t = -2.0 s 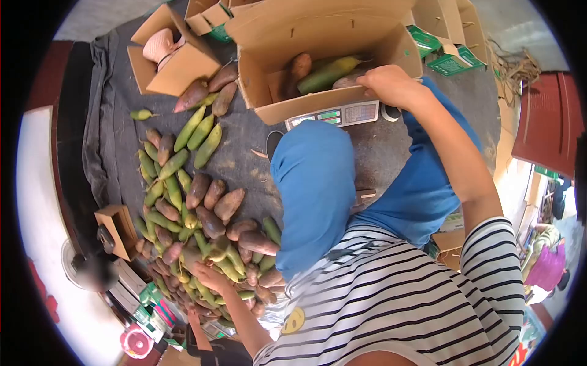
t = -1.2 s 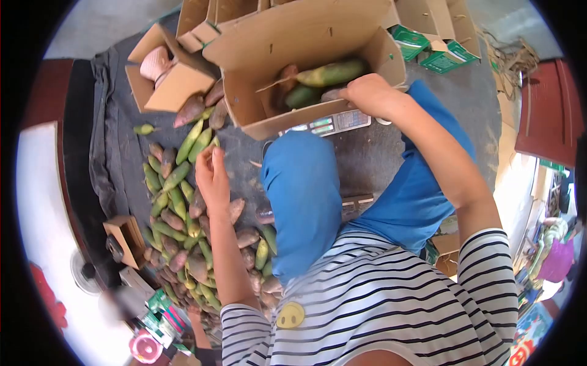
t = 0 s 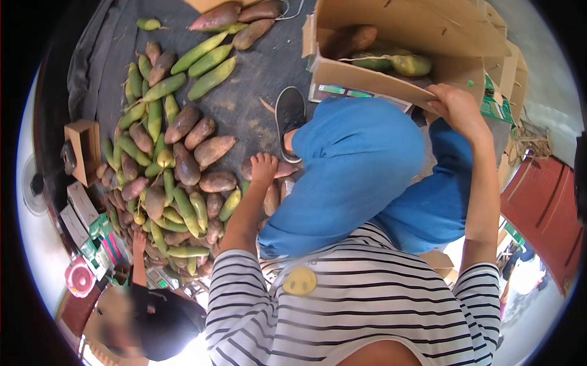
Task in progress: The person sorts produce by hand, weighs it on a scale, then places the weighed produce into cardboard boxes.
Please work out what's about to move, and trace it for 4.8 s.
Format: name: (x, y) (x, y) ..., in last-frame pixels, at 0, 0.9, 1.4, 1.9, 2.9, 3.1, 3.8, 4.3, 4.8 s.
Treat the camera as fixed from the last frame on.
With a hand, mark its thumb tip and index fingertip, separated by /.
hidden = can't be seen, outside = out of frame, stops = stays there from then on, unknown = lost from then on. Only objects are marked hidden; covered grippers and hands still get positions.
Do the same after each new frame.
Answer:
large reddish sweet potato: (270, 168) (440, 9) (372, 41) stops
yellow-green cucumber with brown spot: (165, 157) (165, 157) (165, 157) (166, 162) (318, 16) (431, 56) stops
left hand: (268, 176)/(271, 158) (421, 58)/outside (253, 130)/(237, 114) (171, 165)/(168, 170) outside/(332, 26) (432, 50)/(408, 12) (431, 68)/(425, 44) (410, 81)/(426, 52) (402, 84)/(423, 51)
right hand: (432, 103)/(430, 94) (433, 105)/(430, 93) (432, 104)/(432, 97) (432, 104)/(430, 95) (432, 107)/(432, 101) (432, 107)/(433, 101) (455, 104)/(456, 95) (467, 99)/(466, 89) (508, 146)/(508, 135)

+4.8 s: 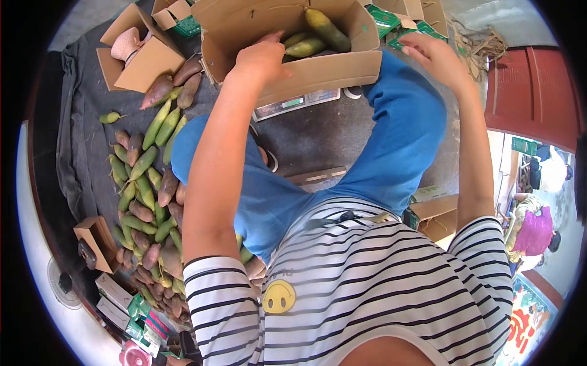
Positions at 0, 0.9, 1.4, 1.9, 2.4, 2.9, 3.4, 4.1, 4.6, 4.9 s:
open green-printed cardboard box: (289, 46) (278, 45) (288, 39) (427, 114) (442, 189) stops
open green-printed cardboard box: (431, 215) (431, 215) (431, 215) (431, 215) (431, 215) (431, 215) (445, 227) (432, 241) (433, 240) (418, 238)
left hand: (285, 66)/(287, 32) (207, 56)/(200, 64) (220, 37)/(211, 43) (417, 83)/(407, 83) (453, 175)/(445, 172) (363, 38)/(359, 41) (318, 55)/(308, 58) (305, 60)/(295, 63) (308, 62)/(300, 64) (311, 61)/(303, 65)
right hand: (406, 47)/(403, 39) (370, 32)/(374, 36) (381, 42)/(384, 45) (479, 136)/(480, 143) (480, 189)/(479, 193) (453, 235)/(449, 244) (436, 237)/(431, 243) (438, 253)/(435, 259) (466, 237)/(460, 242) (468, 215)/(462, 224)

